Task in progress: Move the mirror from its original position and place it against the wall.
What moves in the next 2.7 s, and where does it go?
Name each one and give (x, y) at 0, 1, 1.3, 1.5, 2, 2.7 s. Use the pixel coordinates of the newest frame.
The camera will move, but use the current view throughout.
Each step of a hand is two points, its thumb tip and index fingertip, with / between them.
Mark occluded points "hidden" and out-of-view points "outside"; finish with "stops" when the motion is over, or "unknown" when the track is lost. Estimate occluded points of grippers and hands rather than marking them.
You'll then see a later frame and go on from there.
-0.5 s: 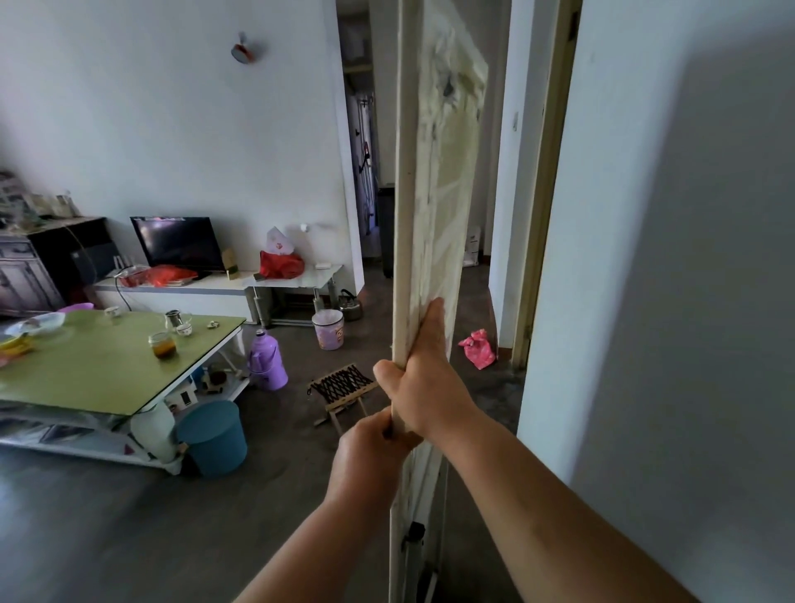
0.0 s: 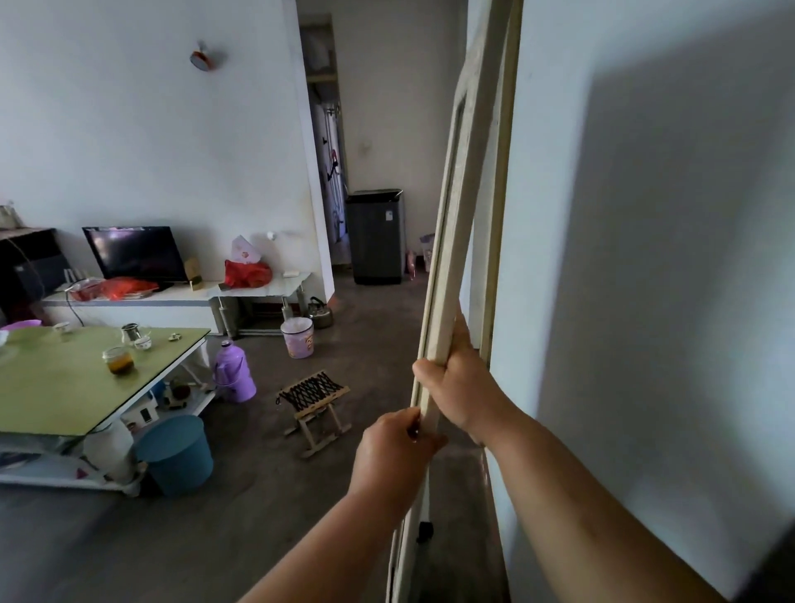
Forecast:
tall cream-framed mirror: (437, 329) (540, 340) (552, 347) (549, 347) (522, 391) (473, 412)
left hand: (446, 433)/(443, 436) (509, 465)/(524, 467) (525, 465)/(533, 475) (519, 464)/(533, 472) (510, 483)/(496, 433) (389, 480)/(384, 433)
right hand: (408, 355)/(446, 297) (523, 377)/(617, 340) (519, 378)/(644, 351) (523, 385)/(639, 345) (548, 402)/(659, 359) (498, 427)/(567, 388)

